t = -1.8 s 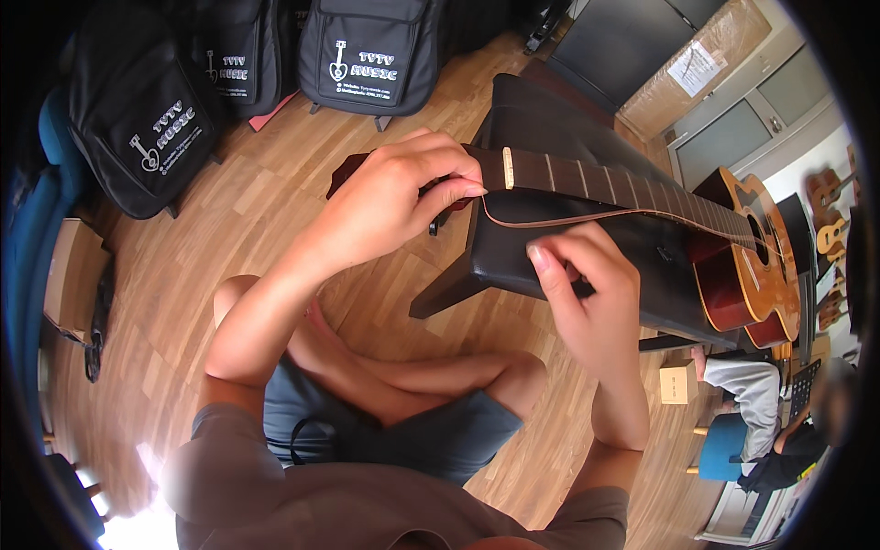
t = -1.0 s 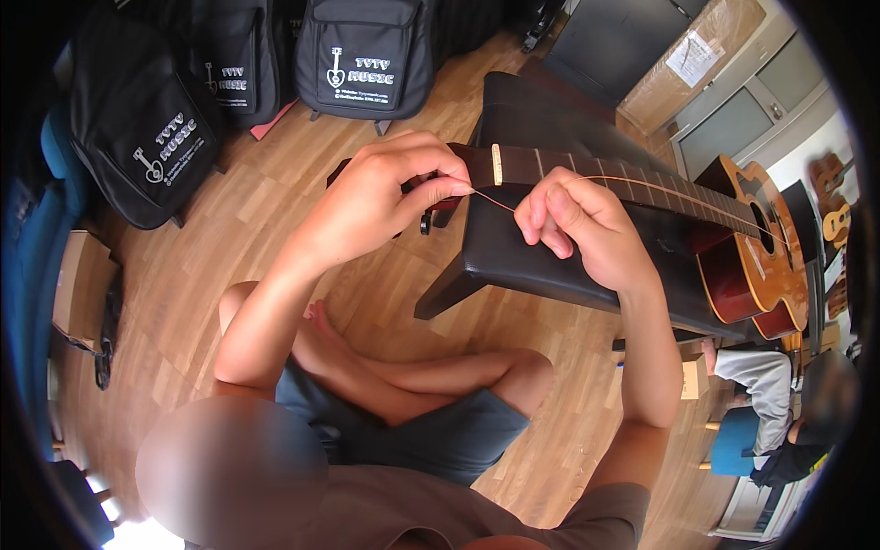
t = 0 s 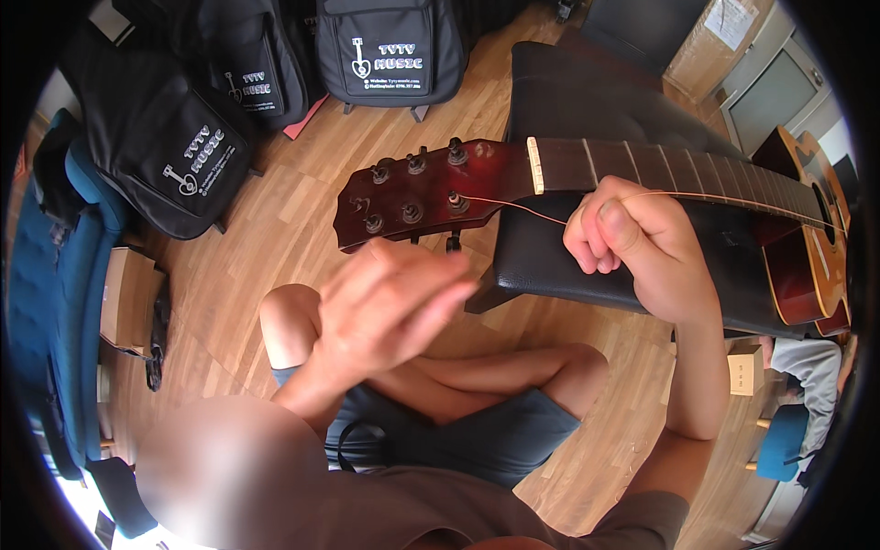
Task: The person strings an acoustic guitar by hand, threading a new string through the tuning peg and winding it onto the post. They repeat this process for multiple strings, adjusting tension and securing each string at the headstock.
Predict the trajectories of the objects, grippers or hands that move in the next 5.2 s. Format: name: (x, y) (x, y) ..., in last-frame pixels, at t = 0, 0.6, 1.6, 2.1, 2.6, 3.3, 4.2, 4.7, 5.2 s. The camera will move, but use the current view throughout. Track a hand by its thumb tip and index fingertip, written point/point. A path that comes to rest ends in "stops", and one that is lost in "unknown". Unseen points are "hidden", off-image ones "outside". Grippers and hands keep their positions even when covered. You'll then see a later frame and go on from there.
bronze guitar string: (646, 192) (651, 181) (661, 172) (659, 164) (663, 169) stops
black tuning peg knob: (454, 243) (463, 242) (458, 213) (458, 202) (460, 210) (459, 212) (461, 204) stops
left hand: (464, 283)/(461, 258) (456, 256)/(455, 231) (455, 233)/(474, 211) (450, 246)/(465, 211) (452, 242)/(477, 210) (459, 235)/(480, 209) (453, 233)/(474, 213) (459, 225)/(473, 206) (453, 228)/(465, 207)
right hand: (594, 201)/(590, 255) (606, 181)/(606, 243) (612, 176)/(601, 234) (624, 168)/(608, 227) stops

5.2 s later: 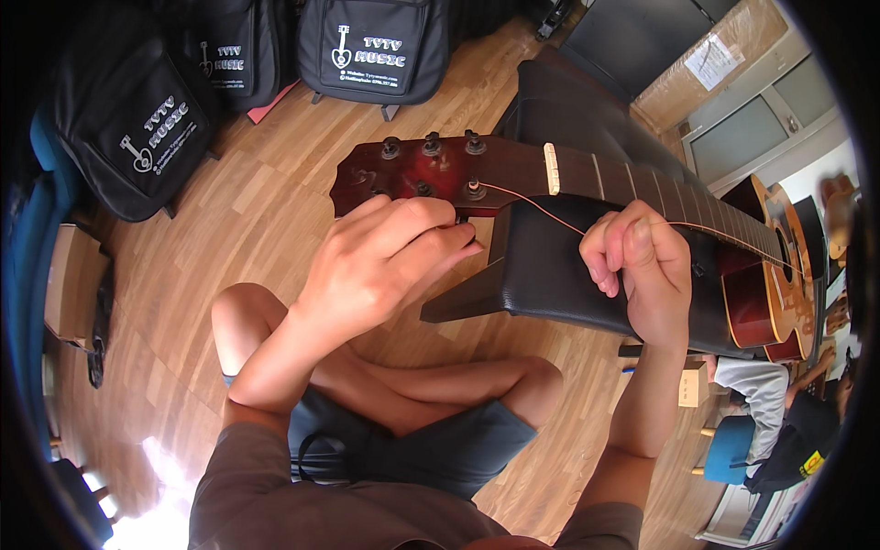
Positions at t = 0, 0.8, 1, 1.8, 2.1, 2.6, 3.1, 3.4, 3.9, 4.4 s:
left hand: (451, 246)/(474, 227) (452, 241)/(476, 225) (445, 250)/(475, 234) (444, 253)/(465, 235) (452, 241)/(473, 225) (444, 253)/(496, 231) (455, 250)/(502, 234) (447, 257)/(507, 245) (455, 250)/(489, 233) (438, 255)/(473, 253)

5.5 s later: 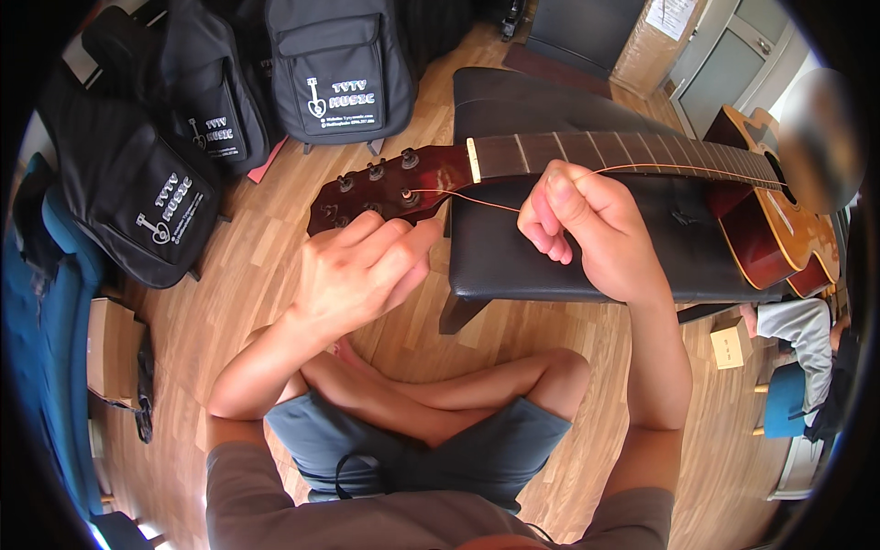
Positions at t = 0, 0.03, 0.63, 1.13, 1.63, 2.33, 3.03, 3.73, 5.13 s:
left hand: (412, 247)/(429, 226) (413, 246)/(430, 226) (398, 263)/(415, 246) (407, 249)/(438, 233) (420, 253)/(422, 236) (400, 263)/(426, 245) (419, 254)/(441, 230) (420, 248)/(417, 230) (454, 209)/(456, 194)
right hand: (545, 168)/(548, 230) (545, 168)/(549, 230) (548, 169)/(551, 229) (544, 168)/(549, 228) (568, 167)/(565, 224) (560, 163)/(559, 225) (556, 169)/(555, 225) (556, 159)/(560, 225) (555, 162)/(552, 226)

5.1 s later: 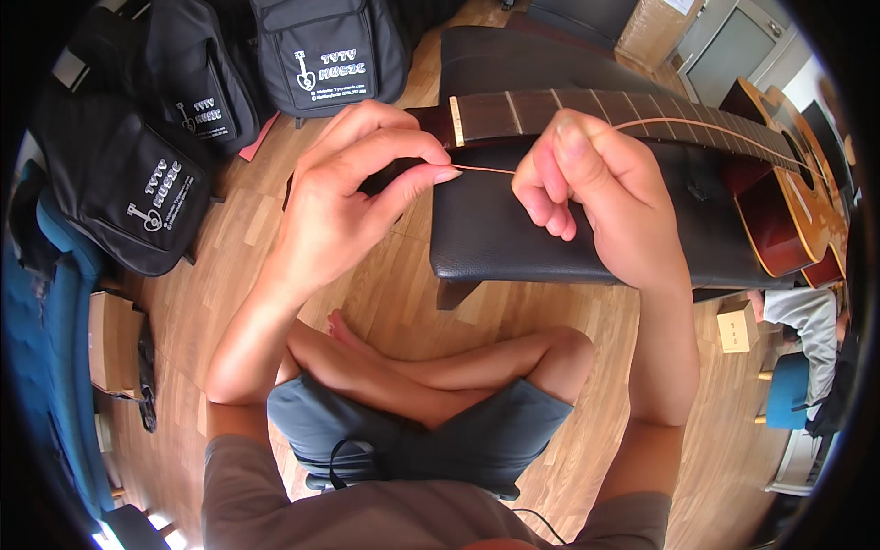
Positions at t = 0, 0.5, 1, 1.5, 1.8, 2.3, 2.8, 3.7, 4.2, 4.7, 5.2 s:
bronze guitar string: (626, 125) (641, 118) (625, 125) (570, 117) (568, 112) (590, 113) (593, 115) (617, 112) (618, 125) (598, 104) (578, 106)
left hand: (436, 176)/(436, 160) (440, 174)/(441, 157) (442, 174)/(444, 161) (409, 185)/(424, 137) (367, 160)/(350, 123) (411, 223)/(387, 186) (415, 192)/(422, 143) (435, 184)/(448, 165) (439, 185)/(449, 165) (441, 192)/(453, 167) (353, 208)/(320, 201)
right hand: (549, 115)/(549, 194) (559, 125)/(518, 135) (484, 190)/(495, 152) (459, 180)/(519, 203) (470, 179)/(533, 198) (465, 173)/(521, 197) (470, 177)/(524, 200) (472, 185)/(516, 195) (494, 196)/(516, 201) (456, 188)/(489, 182) (471, 178)/(500, 185)

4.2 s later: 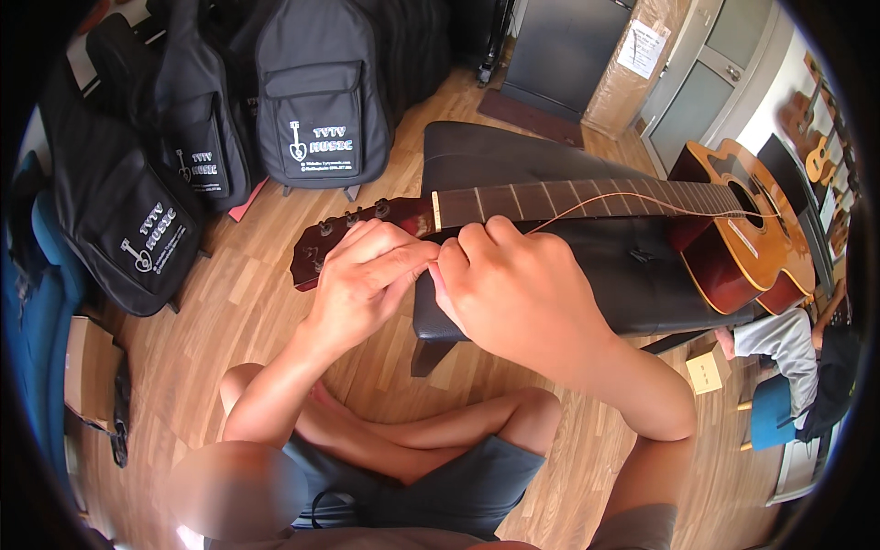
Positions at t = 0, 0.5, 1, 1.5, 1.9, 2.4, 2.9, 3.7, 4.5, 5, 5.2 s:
bronze guitar string: (564, 213) (547, 199) (531, 202) (530, 203) (530, 205) (527, 208) (528, 209) (526, 214) (545, 223) (557, 228) (559, 225)
left hand: (422, 265)/(431, 249) (423, 271)/(434, 252) (358, 281)/(335, 274) (384, 286)/(361, 299) (392, 294)/(376, 294) (388, 291)/(375, 283) (367, 308)/(389, 281) (384, 297)/(386, 277) (386, 298)/(386, 281) (390, 286)/(393, 272) (389, 296)/(396, 276)
right hand: (466, 274)/(483, 278) (437, 269)/(462, 264) (448, 260)/(470, 266) (447, 261)/(470, 268) (450, 265)/(471, 270) (448, 263)/(475, 272) stops

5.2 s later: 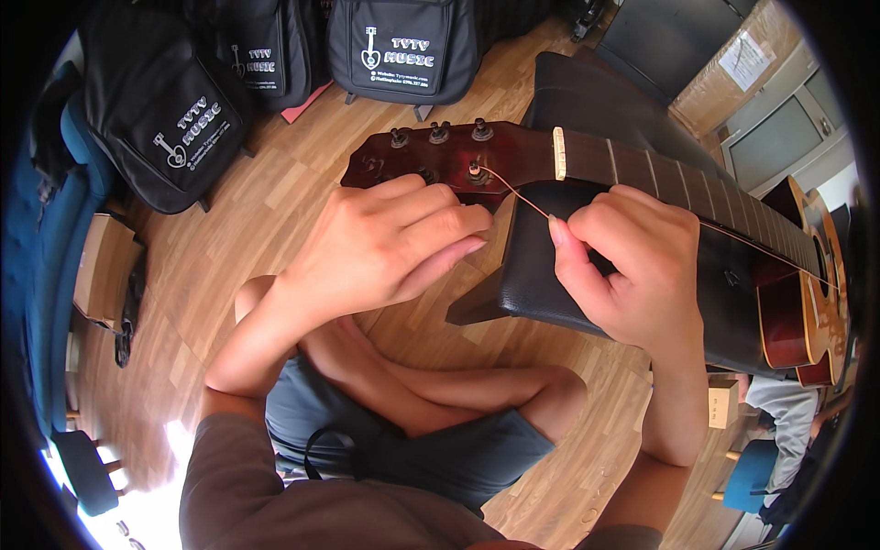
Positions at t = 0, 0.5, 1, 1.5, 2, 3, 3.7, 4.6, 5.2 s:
black tuning peg knob: (468, 229) (469, 224) (469, 225) (469, 225) (464, 206) (470, 210) hidden (469, 227) (454, 232)
left hand: (465, 238)/(485, 216) (471, 244)/(463, 214) (458, 219)/(483, 208) (460, 236)/(458, 217) (451, 230)/(490, 220) (460, 244)/(473, 224) (462, 241)/(473, 222) (467, 239)/(461, 215) (455, 238)/(466, 219)

